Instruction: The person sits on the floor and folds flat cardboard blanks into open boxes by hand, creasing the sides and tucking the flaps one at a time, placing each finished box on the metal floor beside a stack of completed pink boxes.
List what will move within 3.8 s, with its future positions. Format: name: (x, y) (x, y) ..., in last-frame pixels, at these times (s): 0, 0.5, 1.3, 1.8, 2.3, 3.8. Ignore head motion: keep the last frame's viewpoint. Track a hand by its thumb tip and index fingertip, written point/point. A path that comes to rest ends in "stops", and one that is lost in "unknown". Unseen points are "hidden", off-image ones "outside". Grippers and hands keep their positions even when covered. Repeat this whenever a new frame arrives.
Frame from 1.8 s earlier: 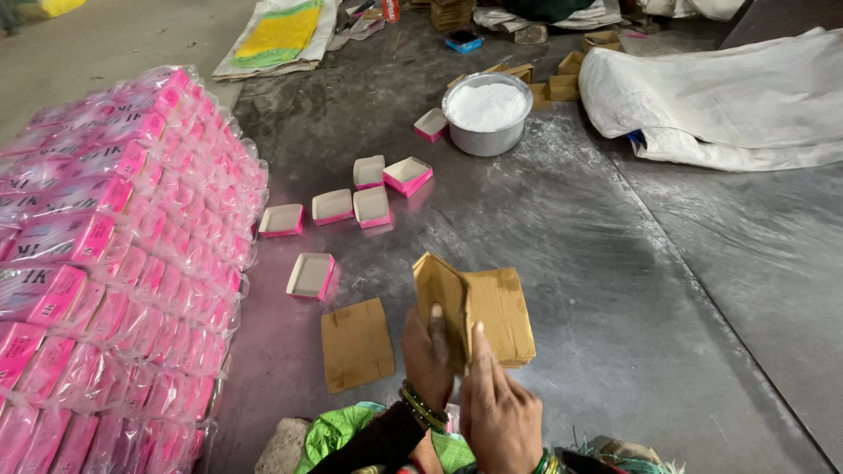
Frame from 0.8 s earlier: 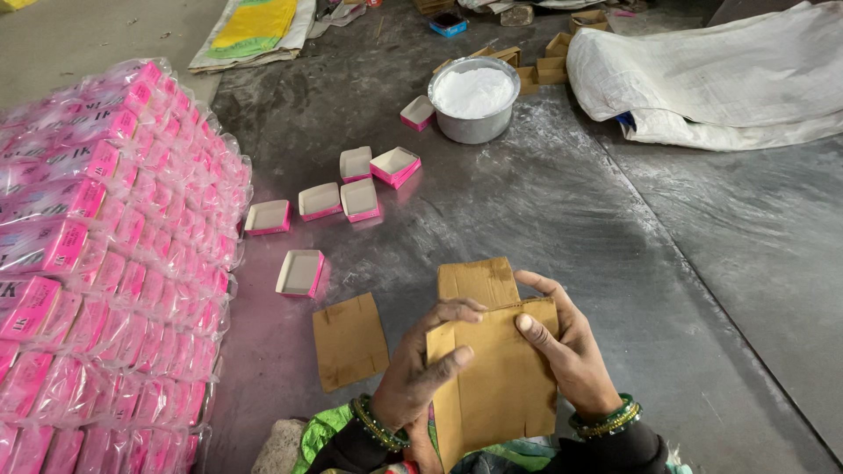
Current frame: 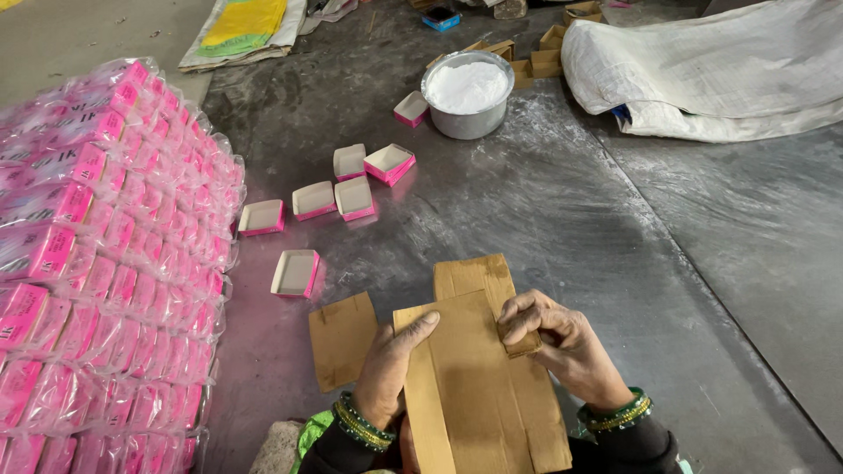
bundle of brown cardboard blanks: (479, 388) (503, 388) (502, 380) (473, 378) (462, 360) (483, 365)
left hand: (428, 317)/(442, 318) (461, 335)/(463, 323) (466, 333)/(467, 335) (442, 320)/(451, 341) (416, 311)/(436, 335) (465, 342)/(468, 338)
right hand: (512, 346)/(505, 339) (519, 322)/(512, 313) (520, 333)/(526, 290) (494, 342)/(502, 334) (487, 327)/(488, 321) (531, 332)/(519, 303)

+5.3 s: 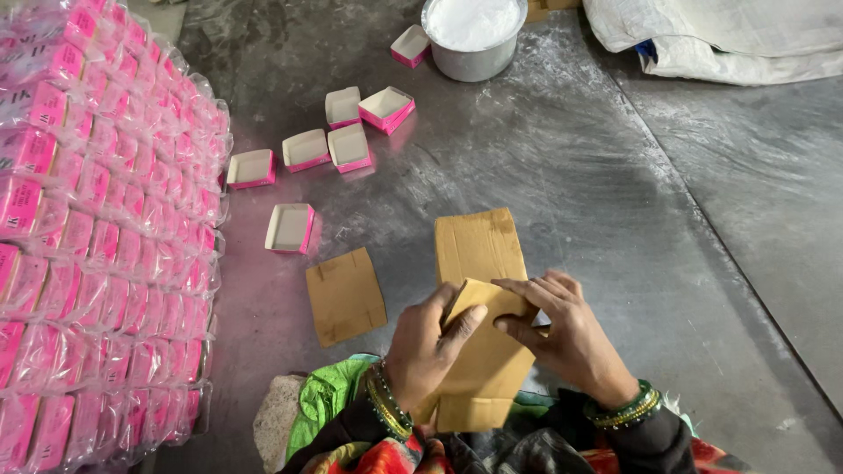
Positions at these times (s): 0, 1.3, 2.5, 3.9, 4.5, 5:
bundle of brown cardboard blanks: (481, 355) (478, 357) (486, 349) (469, 274) (463, 279) (457, 279)
left hand: (482, 313)/(472, 303) (458, 300)/(455, 329) (460, 306)/(466, 312) (440, 338)/(435, 302) (436, 334)/(432, 313) (416, 311)/(432, 312)
right hand: (498, 326)/(497, 276) (489, 314)/(494, 307) (512, 295)/(535, 256) (487, 334)/(484, 325) (465, 344)/(466, 342) (473, 329)/(483, 317)

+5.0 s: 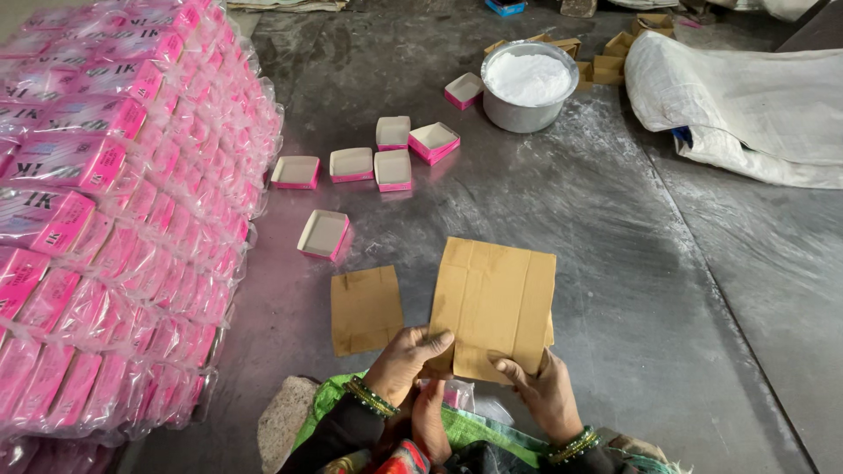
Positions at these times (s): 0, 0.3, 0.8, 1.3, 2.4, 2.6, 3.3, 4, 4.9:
bundle of brown cardboard blanks: (491, 311) (446, 288) (363, 307) (364, 306) (363, 313) stops
bundle of brown cardboard blanks: (511, 292) (511, 292) (511, 292) (511, 292) (511, 292) (509, 296) (508, 297) (520, 310) (547, 319)
left hand: (449, 334)/(461, 339) (418, 310)/(428, 310) (355, 313)/(354, 316) (361, 325)/(332, 291) (440, 303)/(416, 276) (499, 320)/(466, 297) (488, 303)/(469, 297) (494, 317)/(479, 289) (537, 326)/(543, 268)
right hand: (497, 362)/(505, 353) (528, 347)/(526, 325) (516, 367)/(511, 342) (513, 359)/(513, 343) (539, 333)/(566, 314) (532, 335)/(551, 322) (532, 337)/(546, 324) (532, 331)/(542, 309) (577, 319)/(559, 300)

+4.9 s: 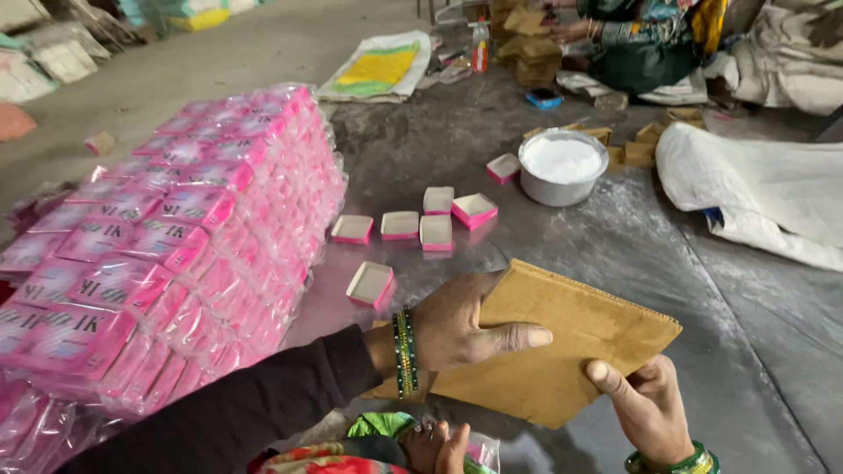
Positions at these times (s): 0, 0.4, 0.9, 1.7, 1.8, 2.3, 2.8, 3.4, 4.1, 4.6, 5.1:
bundle of brown cardboard blanks: (553, 345) (541, 387) (580, 385) (621, 387) (609, 394) (643, 355) (637, 351) (689, 435) (579, 376) (583, 376) (563, 412)
left hand: (541, 345)/(551, 303) (596, 343)/(621, 317) (600, 306)/(612, 306) (583, 332)/(580, 297) (592, 343)/(587, 313) (604, 332)/(604, 318) (591, 322)/(584, 312) (685, 470)/(672, 389) (583, 318)/(571, 254) (568, 324)/(560, 315) (547, 354)/(551, 345)
right hand: (593, 367)/(578, 350) (581, 371)/(551, 344) (619, 364)/(591, 338) (614, 402)/(623, 374) (581, 410)/(614, 379) (715, 367)/(682, 328) (650, 372)/(647, 345) (719, 395)/(703, 346) (636, 394)/(627, 369) (654, 357)/(645, 339) (624, 382)/(614, 363)

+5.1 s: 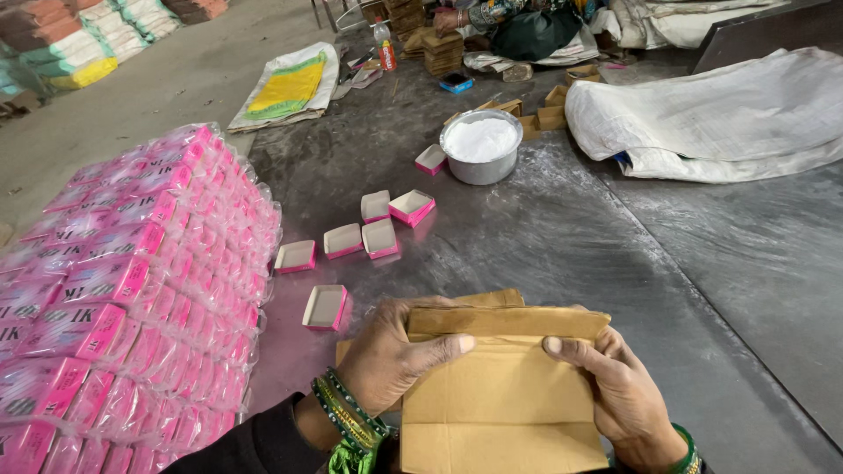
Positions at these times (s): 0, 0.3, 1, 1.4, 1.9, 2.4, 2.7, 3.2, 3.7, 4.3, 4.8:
bundle of brown cardboard blanks: (504, 388) (498, 396) (499, 308) (490, 329) (504, 365) (491, 369) (493, 364) (500, 398) (537, 432) (511, 391) (477, 378)
left hand: (472, 340)/(477, 330) (452, 352)/(465, 339) (453, 323)/(469, 291) (456, 327)/(454, 310) (479, 318)/(481, 331) (464, 307)/(481, 312) (474, 311)/(471, 329) (511, 345)/(510, 315) (515, 415)/(529, 410) (505, 333)/(496, 353) (481, 295)/(481, 304)
right hand: (558, 341)/(548, 325) (552, 351)/(547, 344) (552, 333)/(551, 318) (554, 332)/(553, 290) (580, 340)/(567, 309) (565, 341)/(557, 343) (575, 315)/(562, 285) (519, 365)/(529, 323) (553, 378)/(533, 350) (543, 367)/(555, 334) (513, 336)/(527, 330)

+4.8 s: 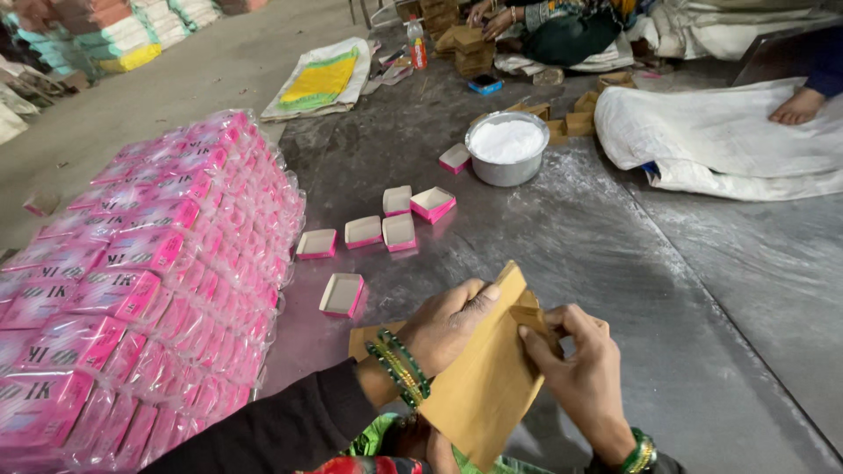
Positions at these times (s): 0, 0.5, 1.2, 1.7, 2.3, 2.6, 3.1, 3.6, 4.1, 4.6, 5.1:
bundle of brown cardboard blanks: (487, 369) (534, 261) (504, 344) (509, 356) (512, 377) (534, 390) (557, 396) (520, 379) (501, 354) (476, 373) (501, 355)
left hand: (497, 287)/(496, 297) (463, 268)/(424, 232) (488, 315)/(493, 317) (500, 313)/(515, 313) (505, 334)/(513, 327) (491, 318)/(499, 285) (503, 356)/(524, 341) (503, 319)/(508, 310) (499, 315)/(489, 315) (482, 290)/(487, 308) (481, 286)/(481, 302)
right hand: (525, 332)/(540, 327) (591, 300)/(589, 291) (592, 328)/(589, 284) (598, 328)/(595, 305) (567, 323)/(553, 298) (576, 321)/(556, 309) (580, 320)/(561, 311) (557, 319)/(557, 286) (524, 357)/(553, 326) (516, 348)/(524, 336) (562, 309)/(548, 290)

